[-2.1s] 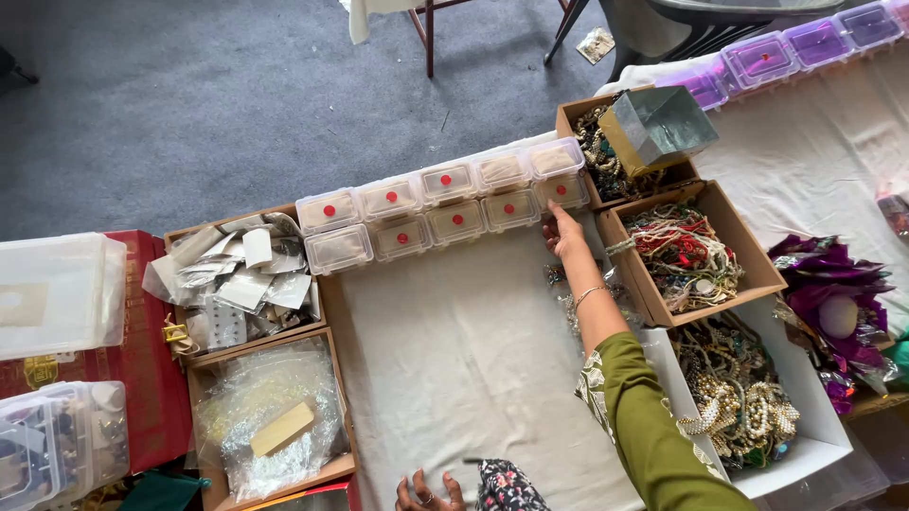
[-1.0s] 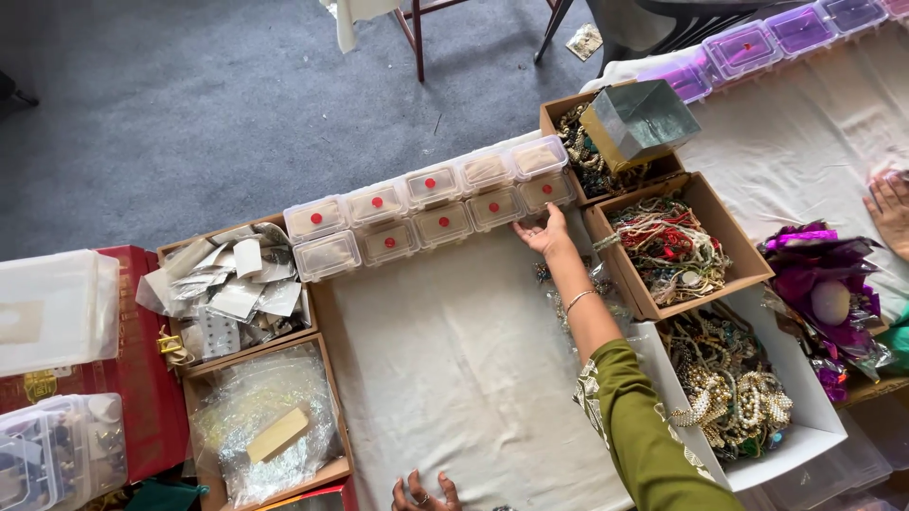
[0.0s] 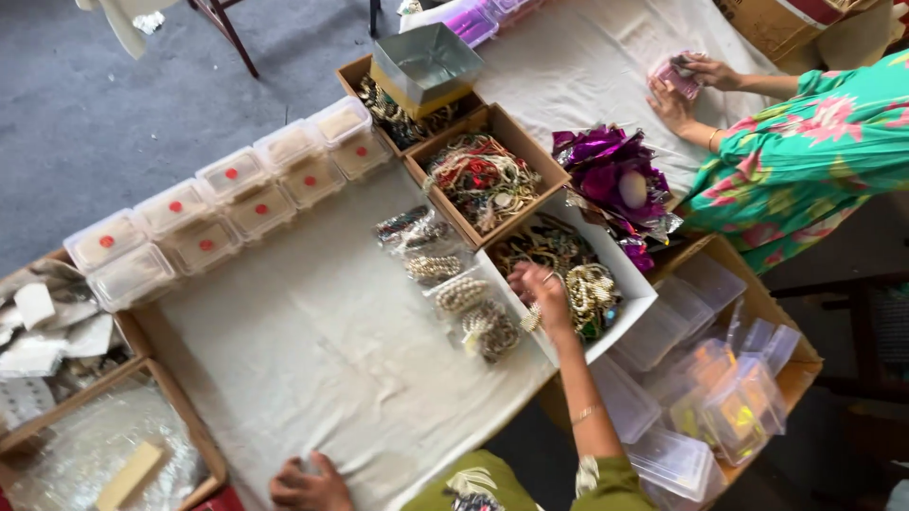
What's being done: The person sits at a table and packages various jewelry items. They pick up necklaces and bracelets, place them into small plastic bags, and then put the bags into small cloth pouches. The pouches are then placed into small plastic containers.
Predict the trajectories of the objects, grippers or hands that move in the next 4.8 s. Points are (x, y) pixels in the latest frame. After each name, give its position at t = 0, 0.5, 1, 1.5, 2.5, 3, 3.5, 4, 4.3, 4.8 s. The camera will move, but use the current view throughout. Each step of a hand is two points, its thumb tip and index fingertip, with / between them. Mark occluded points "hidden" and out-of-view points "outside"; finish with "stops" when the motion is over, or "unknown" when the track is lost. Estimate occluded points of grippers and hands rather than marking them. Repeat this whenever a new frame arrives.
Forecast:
dark bead necklace with red tassel: hidden hidden hidden hidden (518, 179) (444, 331) (380, 394) (367, 398) (362, 403) (307, 455)
left hand: (312, 451)/(293, 464) (332, 475)/(332, 470) (369, 465)/(368, 459) (351, 477)/(351, 472) (335, 420)/(338, 409) (426, 366)/(416, 330) (331, 448)/(332, 409) (321, 452)/(316, 421) (303, 447)/(298, 421) (276, 466)/(275, 437)
right hand: (528, 273)/(519, 266) (595, 239)/(600, 230) (559, 293)/(564, 276) (571, 254)/(563, 239) (530, 154)/(538, 141) (464, 314)/(462, 299) (420, 356)/(421, 348) (397, 360)/(399, 352) (403, 365)/(405, 356) (404, 367)/(407, 360)

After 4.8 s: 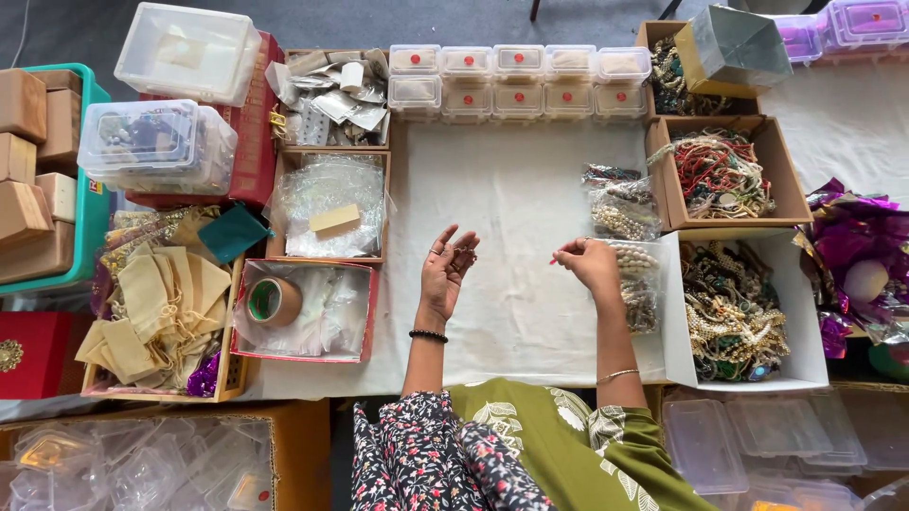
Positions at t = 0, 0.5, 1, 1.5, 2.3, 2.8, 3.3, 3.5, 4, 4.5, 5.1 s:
dark bead necklace with red tassel: (466, 253) (490, 258) (510, 262) (520, 267) (516, 269) (512, 268) (512, 266) (515, 271) (514, 280) (511, 288) (545, 300)
left hand: (447, 242)/(454, 226) (488, 242)/(528, 245) (494, 290)/(496, 266) (509, 279)/(512, 270) (495, 248)/(512, 243) (483, 241)/(502, 230) (488, 246)/(510, 236) (493, 254)/(505, 241) (497, 260)/(513, 258) (529, 292)/(516, 278) (334, 303)/(326, 298)
right hand: (557, 255)/(560, 254) (526, 263)/(510, 262) (705, 219)/(671, 194) (594, 262)/(581, 253) (519, 273)/(521, 268) (524, 279)/(521, 264) (521, 273)/(521, 270) (523, 279)/(525, 275) (520, 273)/(515, 269) (519, 275)/(504, 266) (542, 285)/(534, 276)

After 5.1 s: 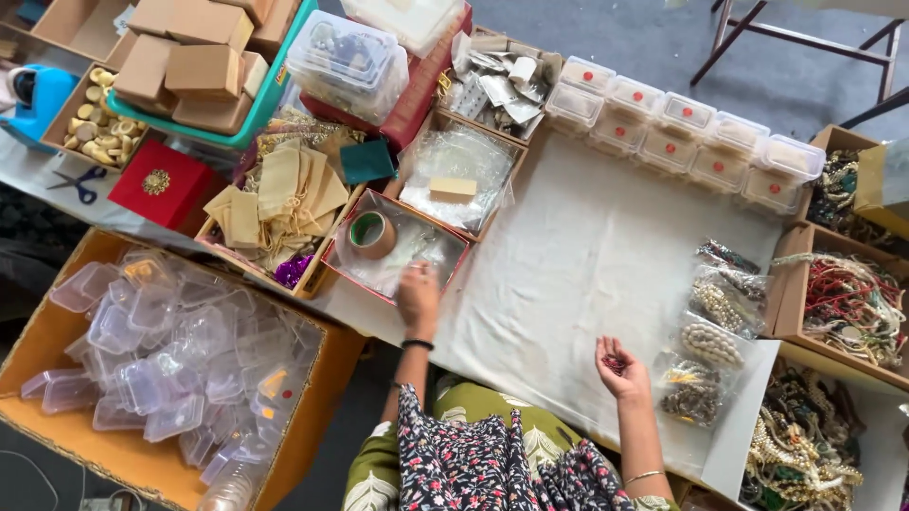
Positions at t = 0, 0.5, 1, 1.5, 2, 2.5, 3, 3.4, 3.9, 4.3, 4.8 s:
dark bead necklace with red tassel: (615, 363) (576, 341) hidden hidden hidden hidden hidden (601, 314) (605, 311) (592, 311) (583, 308)
small clear plastic bag: hidden (435, 245) (460, 248) (514, 287) (556, 302) (566, 324) (575, 310) (586, 309) (586, 310) (588, 309) (581, 308)
left hand: (432, 273)/(427, 265) (447, 247)/(436, 240) (450, 237)/(452, 235) (531, 280)/(520, 276) (558, 304)/(557, 300) (548, 331)/(584, 312) (563, 335)/(576, 304) (589, 340)/(592, 296) (595, 336)/(596, 298) (596, 329)/(596, 293) (603, 320)/(594, 291)
right hand: (619, 348)/(615, 336) (585, 322)/(578, 310) (561, 303)/(549, 302) (539, 306)/(539, 311) (564, 313)/(565, 323) (566, 325)/(573, 336) (587, 322)/(586, 318) (622, 305)/(617, 292) (638, 302)/(633, 288) (618, 297)/(617, 283) (587, 312)/(596, 304)

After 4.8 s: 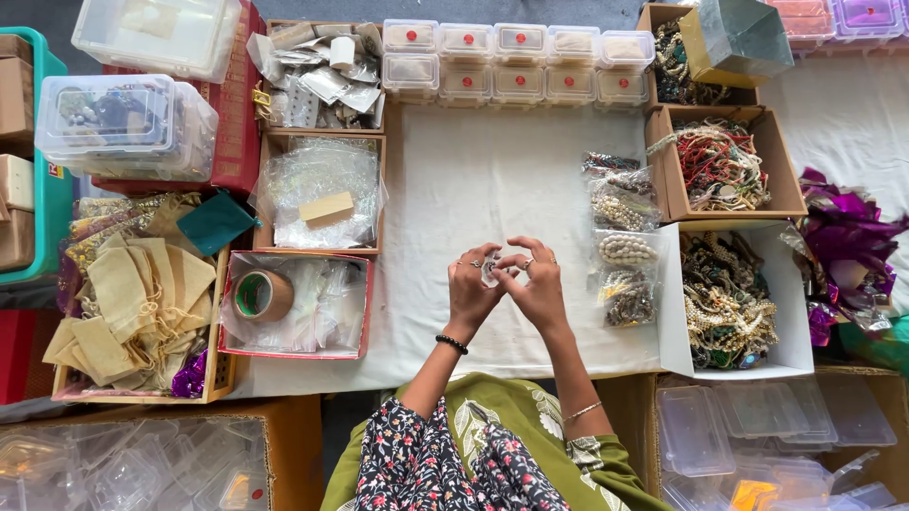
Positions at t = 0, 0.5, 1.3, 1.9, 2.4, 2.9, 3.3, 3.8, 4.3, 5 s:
dark bead necklace with red tassel: (491, 270) (489, 270) (628, 262) (526, 276) (528, 283) (523, 284) (520, 279) (516, 274) (523, 263) (527, 266)
small clear plastic bag: (490, 271) (489, 268) (642, 249) (528, 270) (528, 282) (523, 280) (515, 275) (518, 272) (524, 262) (529, 264)
beige cloth drawstring pouch: (102, 346) (102, 346) (102, 346) (102, 346) (102, 346) (102, 346) (102, 346) (102, 346) (102, 346) (72, 329)
left hand: (515, 272)/(496, 248) (510, 270)/(494, 246) (469, 259)/(474, 243) (514, 265)/(526, 264) (515, 274)/(508, 266) (512, 283)/(510, 276) (513, 281)/(507, 271) (427, 276)/(424, 267) (150, 361)/(109, 343) (131, 365)/(101, 348)
right hand: (496, 273)/(501, 261) (501, 270)/(504, 264) (590, 260)/(591, 260) (541, 267)/(543, 249) (548, 270)/(554, 265) (533, 284)/(536, 273) (537, 272)/(533, 269) (530, 270)/(531, 259) (537, 257)/(540, 250) (541, 261)/(544, 253)

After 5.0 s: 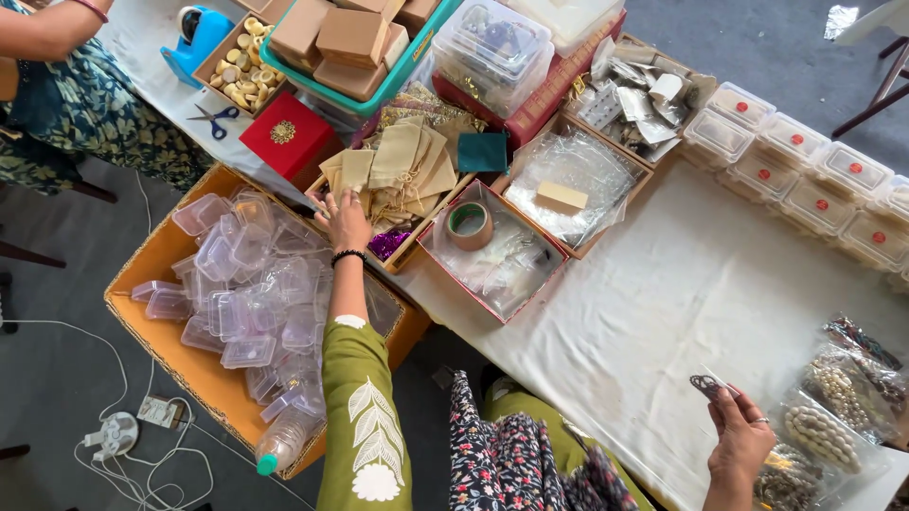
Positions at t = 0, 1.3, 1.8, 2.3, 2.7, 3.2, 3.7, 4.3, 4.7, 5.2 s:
dark bead necklace with red tassel: (704, 385) (662, 397) hidden hidden hidden hidden hidden hidden hidden hidden
small clear plastic bag: (707, 385) (663, 398) hidden hidden hidden hidden hidden hidden hidden hidden
beige cloth drawstring pouch: (355, 170) (670, 356) (686, 391) (695, 400) (683, 406) (680, 420) (680, 403) (667, 401) (686, 375) (695, 377)
left hand: (359, 218)/(354, 194) (651, 372)/(651, 370) (680, 404)/(678, 398) (683, 398)/(683, 394) (681, 405)/(685, 401) (676, 405)/(681, 402) (663, 419)/(667, 411) (652, 411)/(666, 399) (680, 374)/(662, 358) (697, 412)/(700, 402)
right hand: (725, 392)/(732, 387) (678, 410)/(676, 407) (698, 406)/(694, 403) (694, 428)/(702, 411) (694, 419)/(697, 415) (679, 423)/(683, 405) (692, 416)/(701, 396) (671, 406)/(681, 386) (700, 384)/(687, 376) (687, 387)/(688, 391)

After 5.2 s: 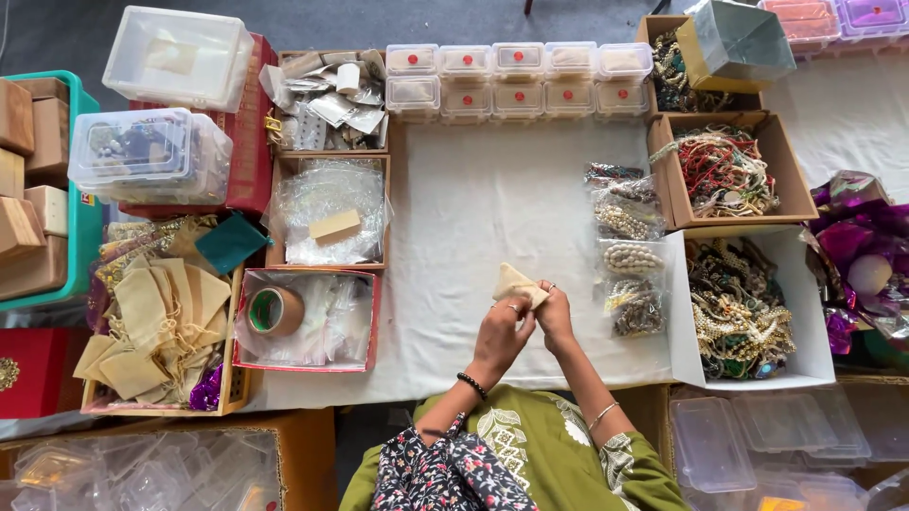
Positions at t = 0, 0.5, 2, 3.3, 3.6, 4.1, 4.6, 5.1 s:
beige cloth drawstring pouch: (518, 287) (509, 285) (515, 256) (512, 275) (512, 268) (495, 285) (489, 288) (485, 284)
left hand: (532, 315)/(529, 306) (478, 293)/(500, 305) (519, 282)/(521, 278) (514, 293)/(502, 288) (505, 264)/(492, 260) (482, 283)/(461, 277) (449, 335)/(455, 327) (234, 467)/(209, 460)
right hand: (529, 292)/(531, 294) (521, 293)/(518, 281) (526, 283)/(519, 270) (522, 276)/(525, 276) (528, 262)/(530, 258) (503, 290)/(500, 281) (497, 285)/(497, 282) (492, 278)/(498, 275)

